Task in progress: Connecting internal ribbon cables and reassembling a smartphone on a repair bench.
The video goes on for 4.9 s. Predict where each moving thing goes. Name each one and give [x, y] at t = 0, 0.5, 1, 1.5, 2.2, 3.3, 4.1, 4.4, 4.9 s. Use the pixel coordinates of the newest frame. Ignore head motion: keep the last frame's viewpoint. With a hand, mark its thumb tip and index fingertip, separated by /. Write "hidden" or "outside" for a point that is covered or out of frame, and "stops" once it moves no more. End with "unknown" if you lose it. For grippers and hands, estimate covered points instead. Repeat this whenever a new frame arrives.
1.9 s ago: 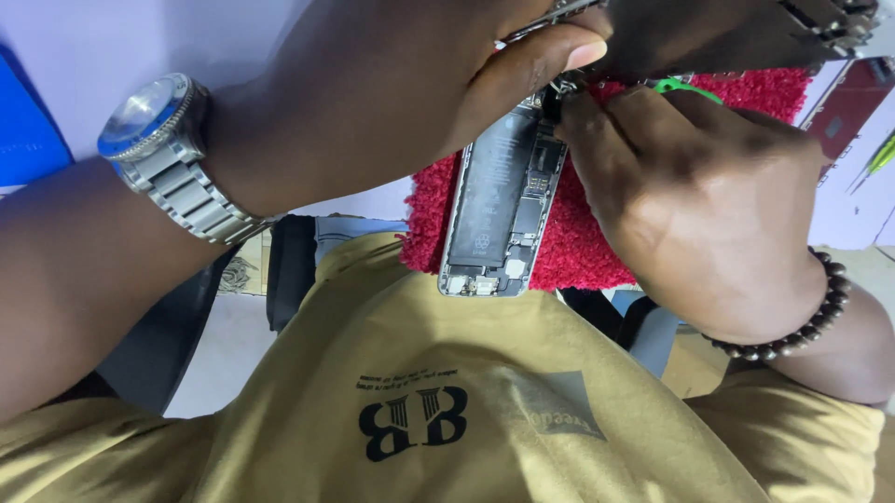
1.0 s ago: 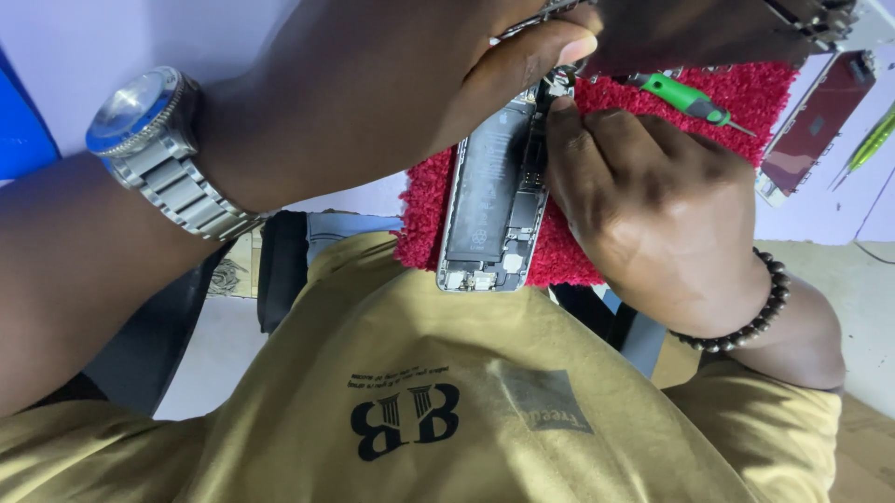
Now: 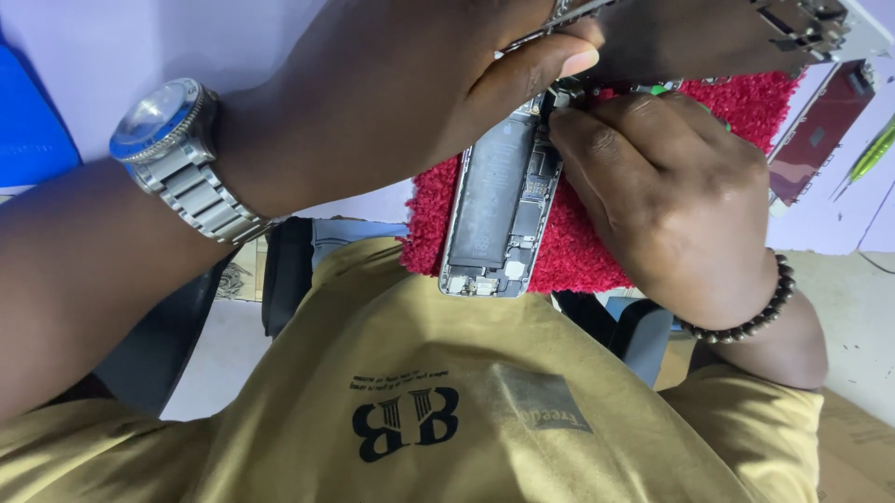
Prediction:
phone display assembly with metal back plate: [685, 31] [686, 32] [692, 27] [687, 19] [700, 12] [703, 16] [696, 5] [693, 3] outside
left hand: [586, 52]/[494, 60] [580, 50]/[500, 56] [584, 50]/[500, 59] [581, 47]/[494, 58] [586, 45]/[495, 58] [580, 44]/[477, 57] [582, 35]/[485, 50] [584, 24]/[488, 45] [581, 19]/[534, 31]
right hand: [563, 125]/[555, 116] [552, 126]/[559, 119] [558, 123]/[571, 143] [551, 125]/[565, 132] [567, 158]/[559, 148] [570, 120]/[562, 99] [562, 128]/[549, 100] [561, 122]/[547, 96] [569, 130]/[568, 101]

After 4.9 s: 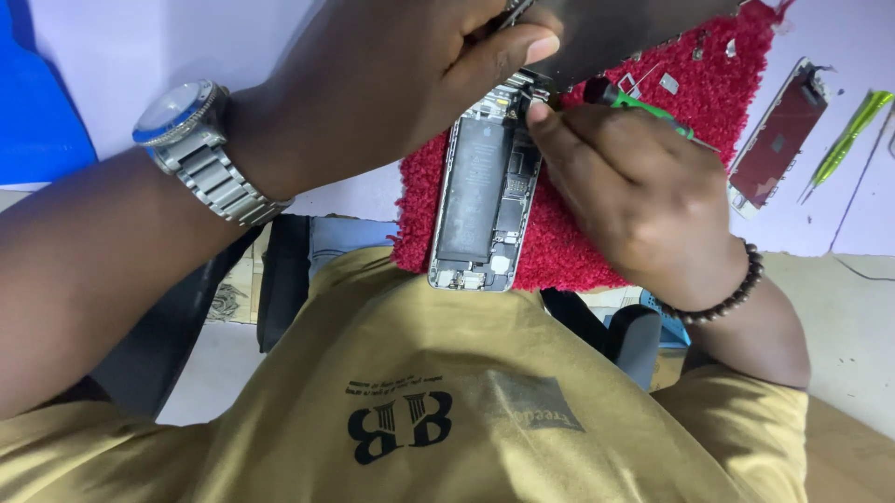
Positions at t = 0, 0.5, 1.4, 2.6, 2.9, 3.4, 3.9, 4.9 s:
phone display assembly with metal back plate: [629, 21] [632, 37] [652, 66] [625, 86] [624, 92] [671, 84] [719, 132] [740, 106]
left hand: [545, 41]/[508, 53] [550, 47]/[500, 60] [558, 85]/[496, 68] [624, 69]/[606, 84] [626, 95]/[595, 106] [697, 212]/[650, 69] [672, 241]/[678, 219] [655, 247]/[684, 252]
right hand: [543, 137]/[541, 112] [595, 127]/[604, 116] [552, 150]/[556, 140] [775, 158]/[780, 37] [718, 173]/[738, 44] [715, 141]/outside [733, 189]/[761, 123] [728, 175]/[722, 122]

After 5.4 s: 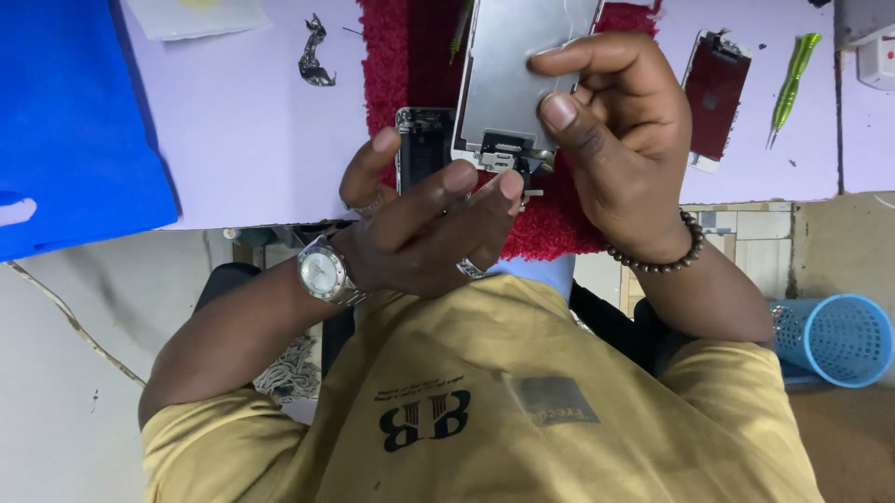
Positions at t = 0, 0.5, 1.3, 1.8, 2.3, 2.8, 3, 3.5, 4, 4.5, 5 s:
phone display assembly with metal back plate: [523, 49] [517, 51] [514, 55] [508, 57] [502, 57] [515, 59] [524, 58] [545, 56] [493, 71] [468, 89] [482, 79]
left hand: [499, 209]/[518, 187] [487, 214]/[513, 184] [517, 185]/[511, 180] [527, 206]/[493, 129] [530, 188]/[514, 179] [530, 197]/[518, 140] [528, 200]/[523, 155] [499, 207]/[488, 145] [431, 109]/[432, 90] [425, 95]/[413, 103] [407, 89]/[398, 112]
right hand: [549, 100]/[555, 64] [550, 95]/[547, 60] [534, 115]/[537, 80] [527, 126]/[527, 89] [522, 131]/[521, 94] [534, 122]/[541, 79] [544, 114]/[553, 75] [536, 112]/[559, 89] [506, 100]/[524, 89] [500, 103]/[519, 96] [502, 86]/[528, 74]

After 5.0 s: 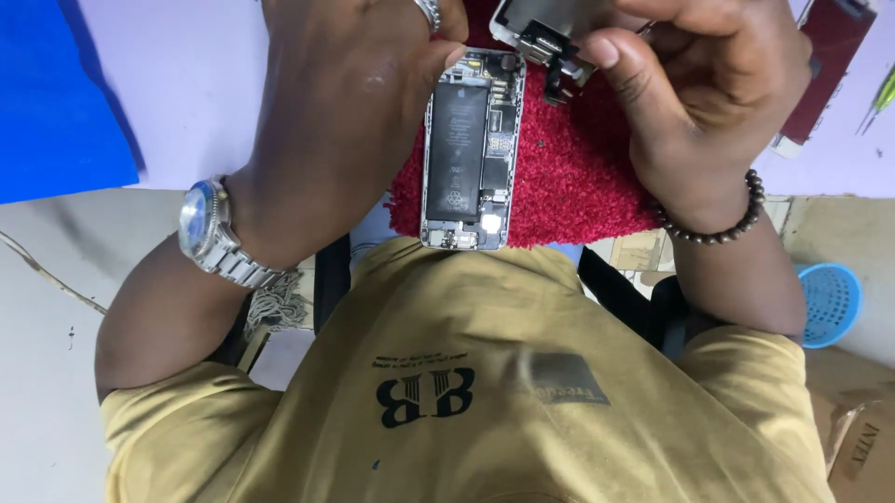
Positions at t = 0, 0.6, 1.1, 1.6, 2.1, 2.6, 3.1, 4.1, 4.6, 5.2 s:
phone display assembly with metal back plate: [566, 14] outside outside outside outside outside outside outside outside outside
left hand: [472, 24]/[448, 53] outside [482, 24]/outside [482, 37]/outside [491, 3]/outside outside outside outside outside outside
right hand: [593, 28]/[633, 14] outside outside outside outside outside outside outside outside outside

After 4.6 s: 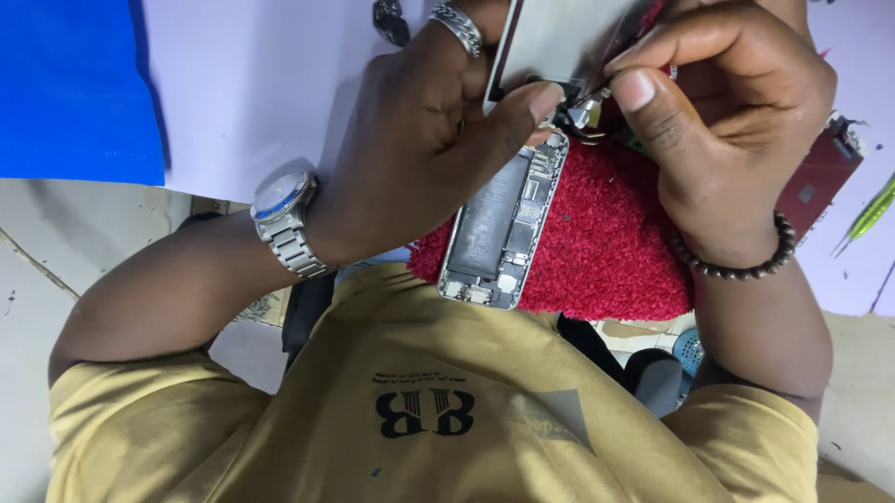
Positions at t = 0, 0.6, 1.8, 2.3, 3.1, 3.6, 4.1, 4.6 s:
phone display assembly with metal back plate: [571, 28] [574, 20] outside [569, 28] [569, 28] [568, 30] [568, 25] [561, 19]
left hand: [552, 99]/[532, 70] [554, 97]/[538, 31] [552, 104]/[510, 72] [551, 111]/[505, 79] [547, 110]/[460, 107] [546, 109]/[458, 103] [548, 108]/[460, 103] [528, 93]/[502, 65]
right hand: [623, 61]/[631, 71] [626, 61]/[637, 63] [577, 107]/[589, 89] [587, 93]/[613, 95] [590, 88]/[611, 86] [592, 89]/[615, 86] [592, 86]/[609, 82] [574, 90]/[601, 82]

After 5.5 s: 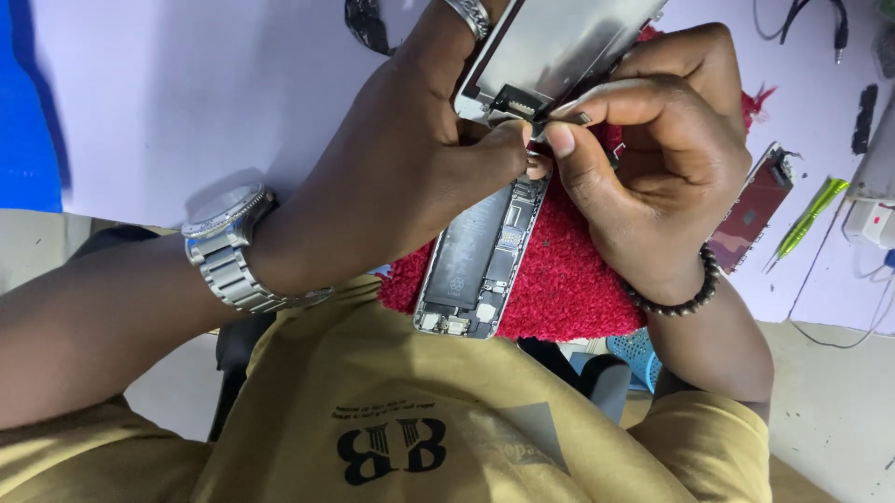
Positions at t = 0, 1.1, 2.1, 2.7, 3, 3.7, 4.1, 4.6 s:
phone display assembly with metal back plate: [566, 31] [587, 28] [627, 18] [619, 19] [617, 28] [616, 16] [623, 11] [626, 0]
left hand: [521, 137]/[552, 23] [507, 129]/[524, 22] [517, 143]/[521, 61] [557, 141]/[570, 32] [580, 138]/[587, 29] [552, 125]/[563, 45] [551, 124]/[555, 46] [550, 114]/[550, 76]
right hand: [554, 117]/[570, 111] [539, 123]/[557, 116] [584, 136]/[592, 120] [593, 100]/[631, 77] [593, 102]/[640, 78] [627, 135]/[629, 116] [622, 144]/[572, 108] [623, 122]/[613, 92]

